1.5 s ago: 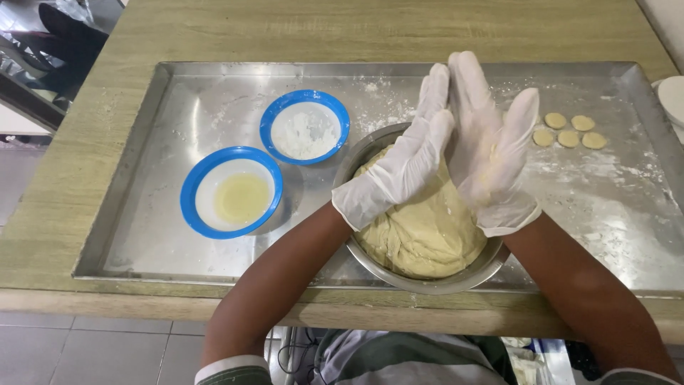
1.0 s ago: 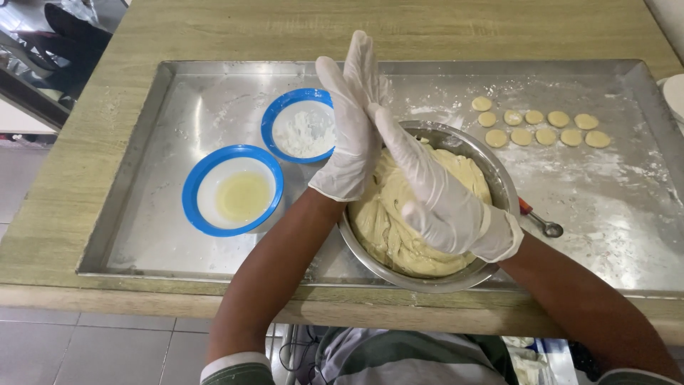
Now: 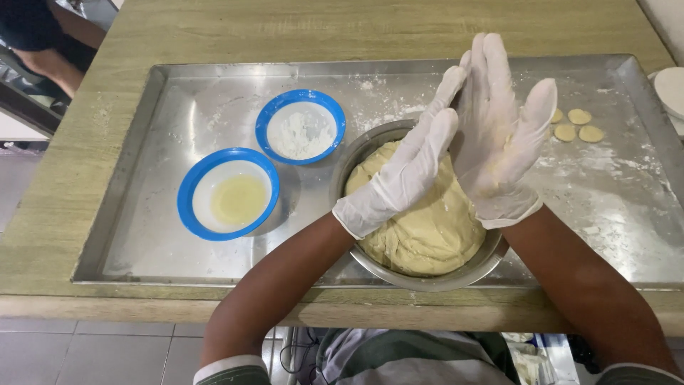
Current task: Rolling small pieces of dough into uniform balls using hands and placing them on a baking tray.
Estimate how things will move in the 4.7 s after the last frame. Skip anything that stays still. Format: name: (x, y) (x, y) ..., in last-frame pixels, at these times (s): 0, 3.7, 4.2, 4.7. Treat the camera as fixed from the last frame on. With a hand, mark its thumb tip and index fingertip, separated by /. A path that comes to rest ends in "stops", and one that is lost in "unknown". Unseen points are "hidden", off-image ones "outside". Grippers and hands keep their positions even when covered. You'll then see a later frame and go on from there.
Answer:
left hand: (443, 121)/(456, 74) (432, 113)/(426, 72) (337, 77)/(374, 41) (442, 111)/(458, 73)
right hand: (544, 89)/(487, 45) (560, 109)/(484, 34) (410, 162)/(393, 93) (532, 78)/(478, 53)

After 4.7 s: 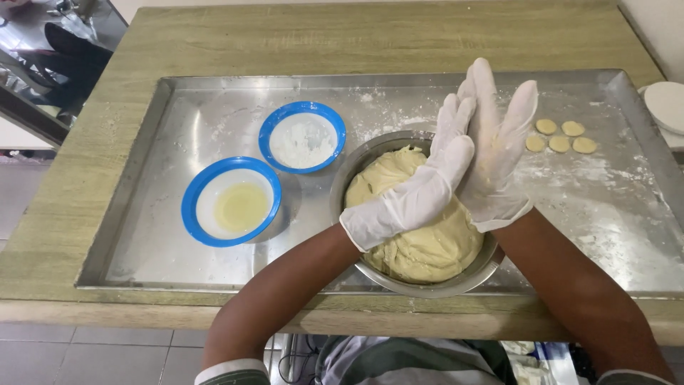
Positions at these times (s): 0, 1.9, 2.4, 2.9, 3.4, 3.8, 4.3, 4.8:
small pale dough ball: hidden (412, 138) (404, 139) (438, 137) (418, 139) (398, 140) (407, 142) (416, 143)
left hand: (442, 123)/(457, 87) (374, 113)/(408, 82) (323, 78)/(372, 25) (434, 122)/(439, 77) (320, 80)/(342, 27) (339, 86)/(364, 20) (400, 138)/(417, 93) (389, 117)/(415, 85)
right hand: (528, 92)/(476, 68) (470, 195)/(417, 86) (417, 137)/(404, 109) (515, 145)/(456, 64) (407, 230)/(382, 127) (417, 156)/(398, 112) (525, 118)/(470, 63) (498, 189)/(447, 76)

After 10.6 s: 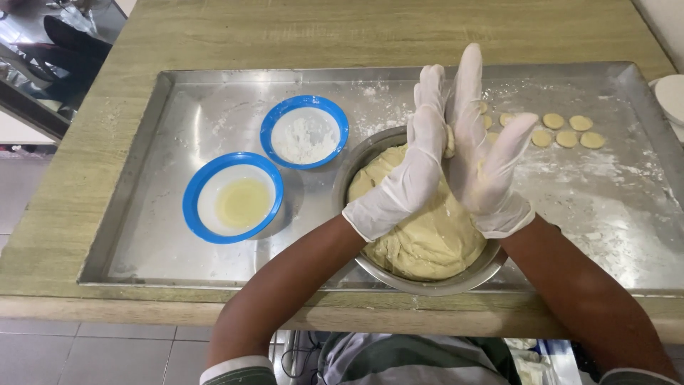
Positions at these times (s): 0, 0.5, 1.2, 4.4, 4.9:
small pale dough ball: (449, 140) (453, 145) (458, 153) (463, 135) (424, 146)
left hand: (418, 120)/(428, 80) (363, 91)/(401, 53) (386, 115)/(436, 78) (451, 117)/(473, 77) (405, 105)/(414, 70)
right hand: (531, 105)/(467, 50) (463, 92)/(384, 96) (516, 95)/(465, 52) (535, 88)/(475, 56) (527, 91)/(455, 56)

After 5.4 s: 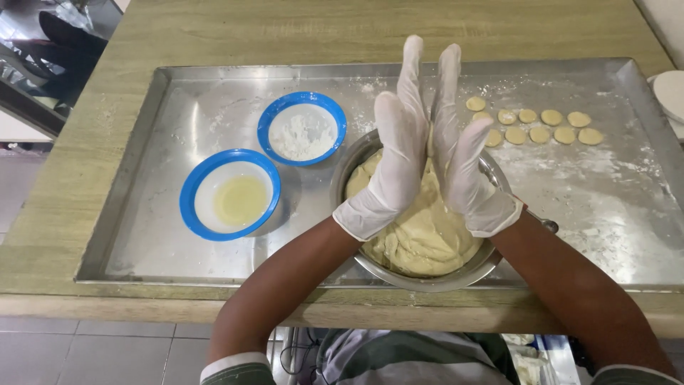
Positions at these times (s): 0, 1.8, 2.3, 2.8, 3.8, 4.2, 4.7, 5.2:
small pale dough ball: hidden (424, 132) (419, 123) (451, 122) (431, 128) (393, 125) (389, 125) (385, 125)
left hand: (399, 88)/(421, 45) (383, 101)/(426, 74) (351, 71)/(398, 41) (418, 109)/(452, 77) (387, 85)/(434, 53) (313, 63)/(377, 29) (348, 78)/(422, 50) (285, 54)/(361, 16)
right hand: (441, 86)/(440, 50) (469, 189)/(437, 76) (505, 89)/(442, 57) (534, 111)/(467, 47) (463, 153)/(435, 73) (413, 199)/(401, 100) (418, 211)/(397, 102) (386, 162)/(390, 107)

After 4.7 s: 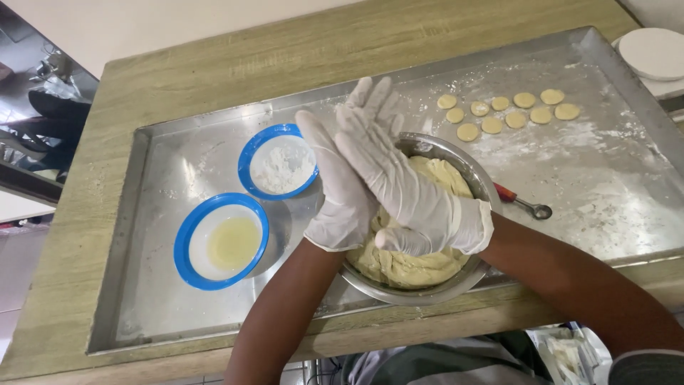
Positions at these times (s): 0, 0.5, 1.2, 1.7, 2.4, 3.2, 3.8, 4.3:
small pale dough ball: (347, 154) (344, 154) (355, 183) hidden hidden (467, 87) stops
left hand: (298, 118)/(367, 74) (233, 109)/(301, 55) (237, 105)/(304, 54) (286, 104)/(338, 76) (297, 105)/(343, 80) (313, 100)/(358, 87) (333, 98)/(372, 96) (333, 99)/(372, 96)
right hand: (382, 241)/(344, 136) (353, 190)/(343, 138) (349, 189)/(345, 171) (433, 81)/(435, 72) (476, 88)/(466, 85) (487, 90)/(467, 82) (476, 102)/(462, 93) (480, 99)/(465, 80)

